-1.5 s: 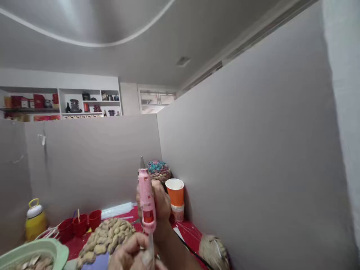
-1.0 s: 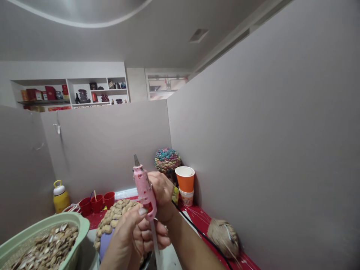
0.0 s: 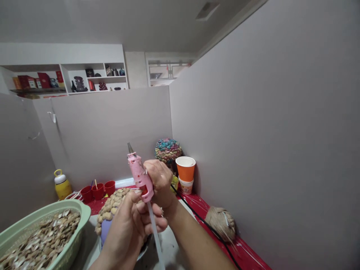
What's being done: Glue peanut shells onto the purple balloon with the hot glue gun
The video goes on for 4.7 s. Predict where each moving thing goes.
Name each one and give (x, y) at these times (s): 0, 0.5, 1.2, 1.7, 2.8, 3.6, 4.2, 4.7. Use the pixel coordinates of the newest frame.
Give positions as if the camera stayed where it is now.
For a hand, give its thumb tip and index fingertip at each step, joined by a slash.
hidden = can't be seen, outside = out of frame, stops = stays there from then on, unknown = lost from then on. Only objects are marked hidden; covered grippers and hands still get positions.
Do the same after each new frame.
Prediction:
pink hot glue gun: (140, 176) (152, 169) (153, 171) (151, 167) (139, 176) (152, 167) (159, 188) (161, 189)
long translucent glue stick: (156, 236) (165, 228) (160, 231) (155, 229) (156, 239) (192, 192) (188, 205) (206, 220)
left hand: (143, 190)/(152, 201) (168, 206)/(160, 208) (167, 209)/(167, 217) (161, 205)/(163, 212) (145, 189)/(152, 201) (115, 225)/(120, 227) (54, 221)/(55, 217) (55, 222)/(55, 219)
right hand: (143, 173)/(140, 173) (152, 166)/(150, 167) (155, 166)/(152, 168) (153, 166)/(150, 167) (141, 171)/(140, 174) (140, 173)/(149, 181) (146, 194)/(152, 201) (149, 196)/(155, 204)

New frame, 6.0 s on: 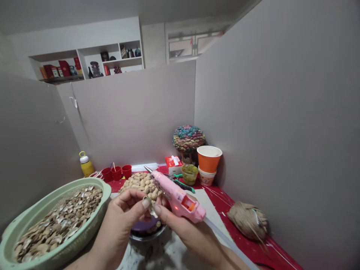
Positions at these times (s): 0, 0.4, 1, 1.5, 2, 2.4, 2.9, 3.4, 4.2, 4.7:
pink hot glue gun: (176, 195) (170, 199) (178, 182) (176, 180) (175, 180) (175, 181) (175, 182) (177, 181) (175, 188) (174, 191)
long translucent glue stick: (231, 244) (236, 245) (239, 229) (239, 229) (235, 230) (234, 230) (227, 222) (222, 215) (240, 226) (266, 253)
peanut shell half: (152, 211) (147, 216) (130, 200) (137, 197) (137, 199) (139, 199) (139, 198) (135, 199) (155, 214) (148, 217)
left hand: (150, 201)/(146, 200) (148, 214)/(144, 210) (131, 196)/(126, 203) (136, 193)/(133, 206) (133, 201)/(131, 204) (131, 208)/(138, 198) (133, 207)/(139, 198) (134, 203)/(132, 208) (156, 220)/(154, 213) (147, 223)/(147, 212)
right hand: (153, 201)/(159, 210) (148, 209)/(156, 224) (161, 189)/(168, 202) (161, 185)/(167, 195) (162, 186)/(167, 196) (162, 186)/(166, 196) (161, 188)/(164, 194) (160, 187)/(170, 199) (157, 198)/(160, 209) (152, 207)/(161, 216)

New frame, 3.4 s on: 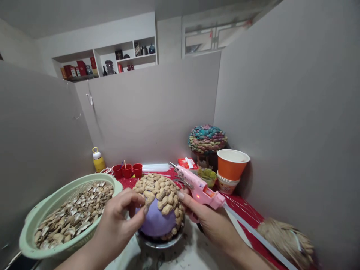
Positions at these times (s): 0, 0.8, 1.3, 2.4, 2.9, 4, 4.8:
pink hot glue gun: (198, 187) (197, 195) (198, 200) (209, 227) (227, 161) (209, 194) (229, 208)
long translucent glue stick: (260, 236) (295, 259) outside hidden (330, 266) outside hidden
peanut shell half: (148, 201) (173, 222) (165, 225) (171, 236) hidden (152, 207) (166, 192)
left hand: (148, 206)/(145, 211) (174, 230)/(170, 220) (166, 233)/(163, 218) (171, 241)/(168, 222) outside (150, 211)/(151, 198) (165, 196)/(161, 185)
right hand: (177, 191)/(187, 206) (176, 204)/(178, 217) (173, 216)/(180, 227) (176, 239)/(182, 249) (206, 159)/(210, 172) (192, 207)/(205, 203) (208, 227)/(229, 216)

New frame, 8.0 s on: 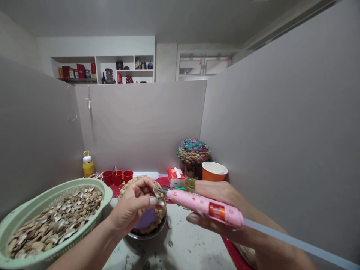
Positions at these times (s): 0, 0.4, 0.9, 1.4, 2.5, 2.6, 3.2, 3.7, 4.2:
peanut shell half: (159, 197) (159, 196) (158, 195) (157, 194) (156, 191) (156, 190) (154, 189) (153, 187) (152, 186)
left hand: (159, 201)/(155, 190) (158, 201)/(154, 191) (158, 200)/(154, 190) (157, 199)/(153, 189) (156, 198)/(150, 187) (156, 198)/(150, 187) (154, 195)/(149, 185) (153, 193)/(147, 185) (153, 191)/(147, 183)

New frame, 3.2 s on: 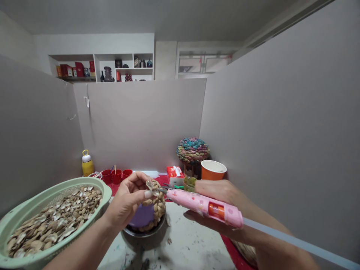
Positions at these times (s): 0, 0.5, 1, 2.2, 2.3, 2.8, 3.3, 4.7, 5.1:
long translucent glue stick: (301, 244) (302, 244) (302, 244) (288, 249) (289, 249) (290, 250) (290, 251) (302, 252) (304, 253)
left hand: (153, 193)/(148, 184) (152, 192)/(146, 183) (152, 189)/(146, 182) (160, 197)/(152, 188) (160, 197)/(153, 188) (160, 197)/(152, 188) (159, 197)/(152, 188) (154, 191)/(148, 183) (153, 189)/(147, 182)
right hand: (185, 210)/(201, 213) (185, 208)/(199, 214) (184, 210)/(198, 213) (181, 211)/(189, 209) (181, 209)/(190, 209) (181, 208)/(195, 210) (183, 209)/(199, 212) (182, 210)/(203, 213) (183, 209)/(202, 213)

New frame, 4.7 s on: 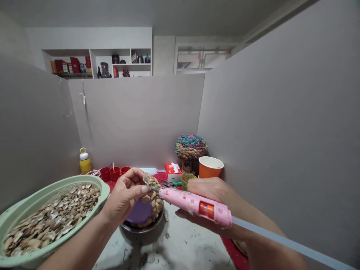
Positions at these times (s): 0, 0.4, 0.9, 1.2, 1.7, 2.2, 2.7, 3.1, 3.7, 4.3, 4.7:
pink hot glue gun: (193, 205) (194, 205) (195, 204) (195, 204) (194, 202) (180, 181) (171, 169) (168, 173) stops
long translucent glue stick: (292, 245) (294, 245) (295, 245) (296, 245) (295, 245) (254, 224) (233, 213) (227, 212) stops
peanut shell half: (150, 184) (149, 183) (146, 181) (146, 180) (144, 181) (126, 177) (134, 186) (136, 186) (138, 187) (139, 188) (143, 186)
left hand: (150, 188)/(144, 180) (149, 187)/(143, 180) (148, 186)/(142, 179) (148, 186)/(142, 178) (146, 185)/(140, 178) (127, 182)/(121, 174) (127, 194)/(132, 194) (127, 194)/(134, 194) (129, 195)/(136, 194) (136, 194)/(140, 193) (135, 198)/(141, 193)

